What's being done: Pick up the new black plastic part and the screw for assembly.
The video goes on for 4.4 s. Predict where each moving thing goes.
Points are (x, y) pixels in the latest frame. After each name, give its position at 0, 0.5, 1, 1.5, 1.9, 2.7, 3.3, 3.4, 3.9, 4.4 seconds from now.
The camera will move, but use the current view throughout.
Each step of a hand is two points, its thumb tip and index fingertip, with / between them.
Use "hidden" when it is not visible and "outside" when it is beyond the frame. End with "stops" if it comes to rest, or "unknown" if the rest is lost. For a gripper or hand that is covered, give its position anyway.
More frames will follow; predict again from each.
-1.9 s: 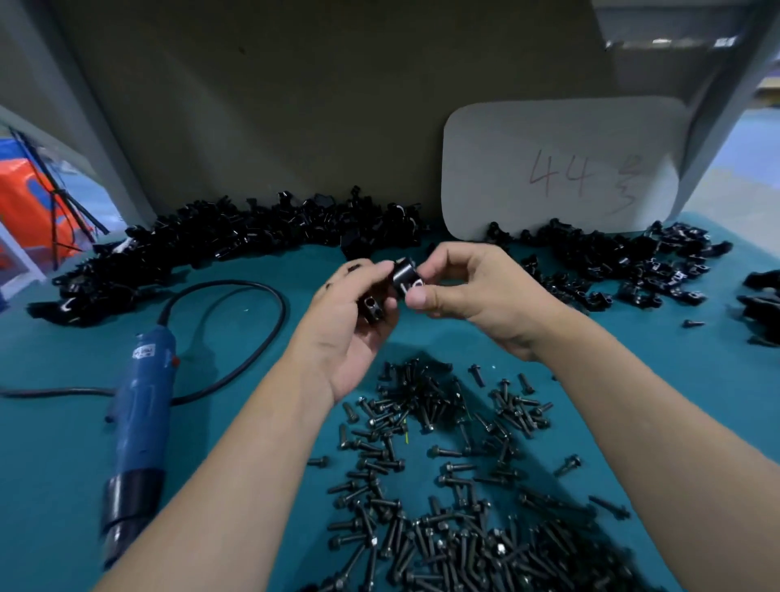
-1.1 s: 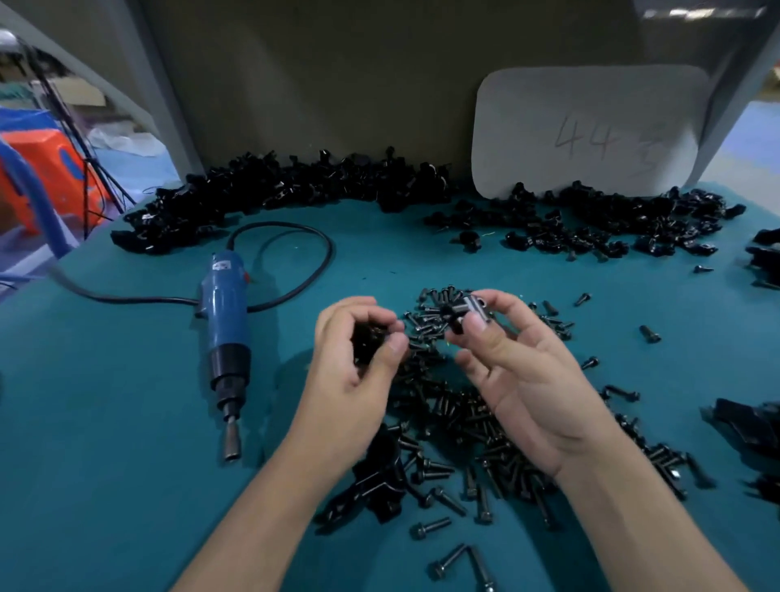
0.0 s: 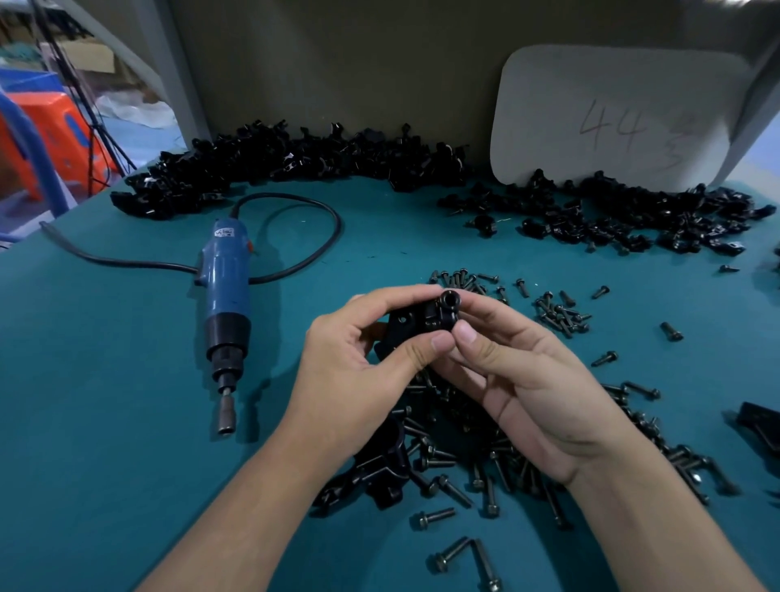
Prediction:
black plastic clamp body: (406, 325) (407, 332) (405, 332) (389, 327) (386, 327) (368, 324) (374, 326) (377, 326) (396, 337) (398, 338)
black plastic clamp cap with socket: (445, 310) (445, 317) (445, 321) (428, 301) (417, 299) (395, 302) (401, 306) (404, 307) (429, 320) (430, 324)
left hand: (447, 341)/(437, 292) (445, 345)/(445, 293) (451, 345)/(447, 294) (434, 327)/(427, 292) (438, 317)/(433, 290) (409, 314)/(401, 296) (417, 318)/(415, 303) (418, 320)/(417, 306) (438, 339)/(436, 310) (437, 343)/(438, 314)
right hand: (459, 336)/(443, 301) (462, 341)/(439, 299) (463, 344)/(438, 300) (455, 335)/(435, 316) (430, 329)/(429, 320) (501, 427)/(492, 375) (529, 338)/(526, 346) (509, 333)/(502, 313) (448, 343)/(452, 323) (447, 345)/(444, 327)

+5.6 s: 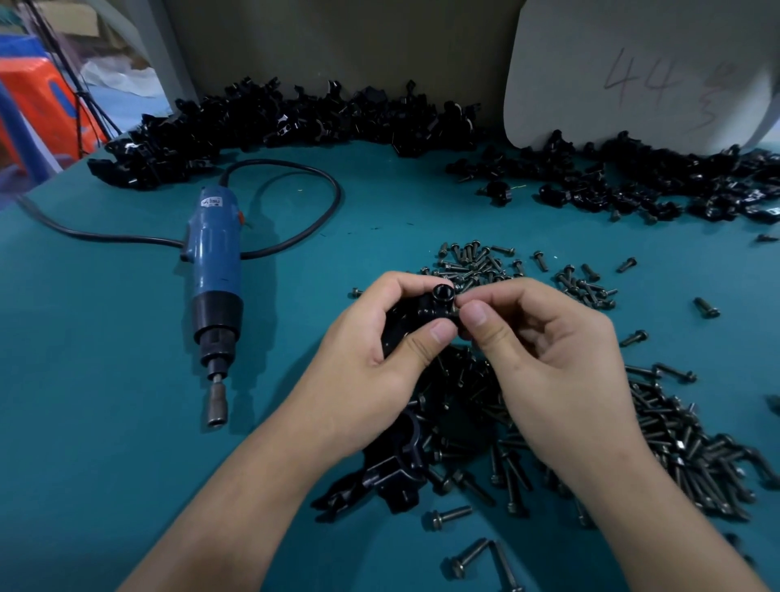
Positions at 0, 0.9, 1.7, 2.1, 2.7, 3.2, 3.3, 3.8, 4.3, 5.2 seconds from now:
black plastic clamp body: (406, 319) (408, 322) (387, 305) (382, 309) (384, 312) (386, 311) (387, 311) (390, 314) (403, 315) (406, 319)
black plastic clamp cap with socket: (442, 300) (444, 305) (416, 280) (413, 281) (415, 285) (419, 286) (420, 286) (423, 289) (436, 295) (444, 301)
dark metal screw: (457, 310) (458, 314) (478, 298) (516, 333) (585, 328) (669, 321) (690, 320) stops
dark metal screw: hidden hidden hidden hidden hidden hidden hidden hidden (516, 294) (456, 314)
left hand: (445, 323)/(448, 290) (451, 326)/(449, 298) (421, 305)/(435, 286) (422, 301)/(435, 287) (425, 304)/(435, 286) (427, 305)/(435, 287) (428, 306)/(434, 287) (432, 308)/(436, 288) (439, 315)/(443, 288) (447, 325)/(439, 293)
right hand: (463, 308)/(457, 303) (463, 318)/(460, 321) (481, 313)/(481, 290) (528, 331)/(524, 330) (718, 339)/(721, 324) (599, 394)/(579, 349) (577, 437)/(547, 363) (566, 379)/(559, 361) (508, 297)/(494, 298) (460, 326)/(461, 306)

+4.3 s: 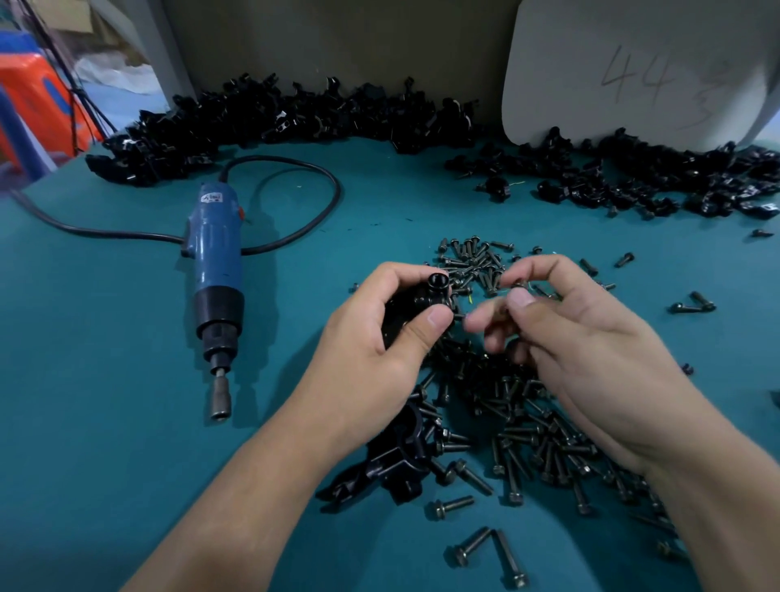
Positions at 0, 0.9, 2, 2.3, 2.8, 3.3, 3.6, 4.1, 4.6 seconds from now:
black plastic clamp body: (405, 309) (408, 312) (408, 310) (413, 315) (408, 317) (423, 322) (416, 316) (396, 294) (394, 297)
black plastic clamp cap with socket: (438, 288) (445, 294) (448, 294) (450, 296) (447, 296) (460, 305) (451, 299) (407, 280) (413, 277)
dark metal screw: (517, 287) (458, 307) (460, 306) (460, 309) (459, 309) (433, 285) (419, 272) (398, 253) (391, 249)
left hand: (441, 308)/(444, 281) (448, 318)/(441, 286) (450, 317)/(443, 285) (456, 321)/(450, 292) (451, 320)/(446, 291) (465, 331)/(462, 301) (458, 325)/(450, 295) (391, 268)/(409, 273) (402, 272)/(427, 276)
right hand: (508, 290)/(495, 291) (462, 319)/(462, 299) (463, 307)/(461, 318) (470, 299)/(472, 336) (467, 302)/(466, 319) (486, 277)/(485, 354) (474, 291)/(471, 330) (605, 499)/(555, 371) (571, 401)/(559, 364)

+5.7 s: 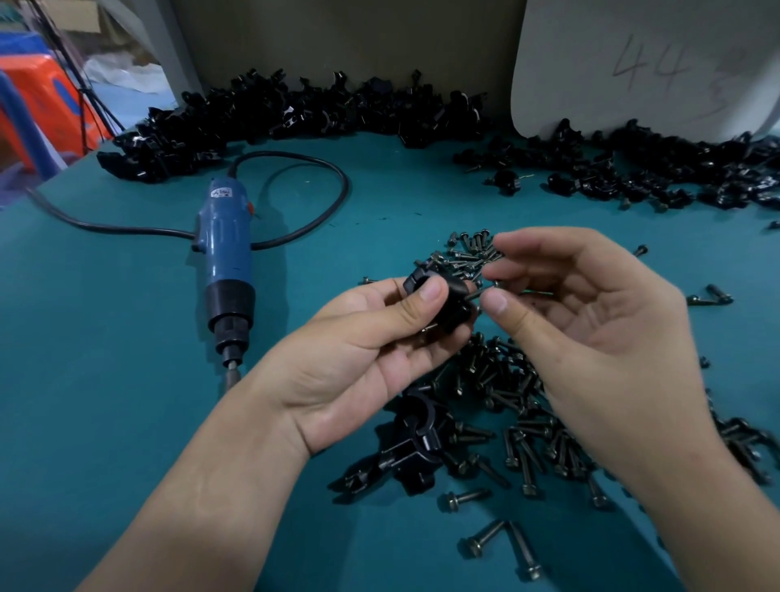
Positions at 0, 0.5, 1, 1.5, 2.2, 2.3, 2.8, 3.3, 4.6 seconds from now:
black plastic clamp body: (436, 308) (435, 310) (434, 306) (436, 309) (428, 306) (428, 308) (424, 297) (411, 299) (413, 333)
black plastic clamp cap with socket: (453, 290) (454, 295) (458, 292) (459, 316) (453, 311) (455, 299) (442, 279) (430, 283) (441, 314)
dark metal screw: (475, 294) (473, 297) hidden hidden hidden hidden hidden hidden (457, 311)
left hand: (437, 288)/(462, 295) (439, 292)/(463, 292) (447, 293)/(456, 291) (446, 302)/(455, 291) (441, 303)/(443, 287) (447, 310)/(449, 283) (449, 303)/(465, 285) (442, 314)/(447, 289) (424, 303)/(456, 301)
right hand: (485, 306)/(500, 246) (478, 309)/(474, 267) (472, 297)/(478, 321) (479, 284)/(491, 350) (475, 296)/(488, 336) (476, 295)/(487, 334) (474, 291)/(486, 343) (457, 306)/(465, 347) (465, 311)/(452, 296)

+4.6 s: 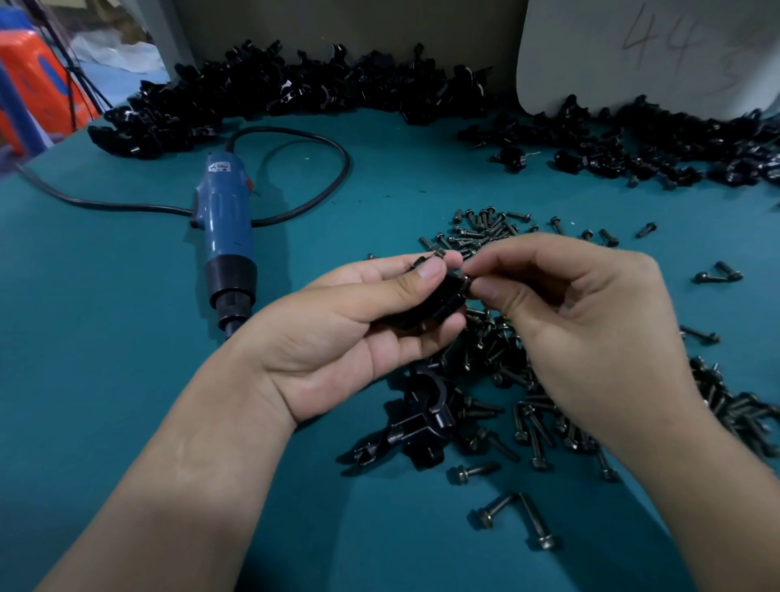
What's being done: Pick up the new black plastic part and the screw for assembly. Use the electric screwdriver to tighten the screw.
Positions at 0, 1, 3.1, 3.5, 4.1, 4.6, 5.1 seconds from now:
black plastic clamp body: (420, 308) (421, 285) (223, 230) hidden hidden hidden hidden
black plastic clamp cap with socket: (450, 288) (448, 276) (233, 205) hidden hidden hidden hidden
dark metal screw: (427, 245) hidden (264, 208) hidden hidden hidden hidden
blue electric screwdriver: (228, 244) (228, 244) (417, 111) hidden hidden hidden hidden
left hand: (433, 275)/(464, 275) (447, 294)/(458, 259) (269, 218)/(239, 185) unknown
right hand: (475, 284)/(463, 267) (467, 282)/(466, 303) outside/(408, 62) unknown

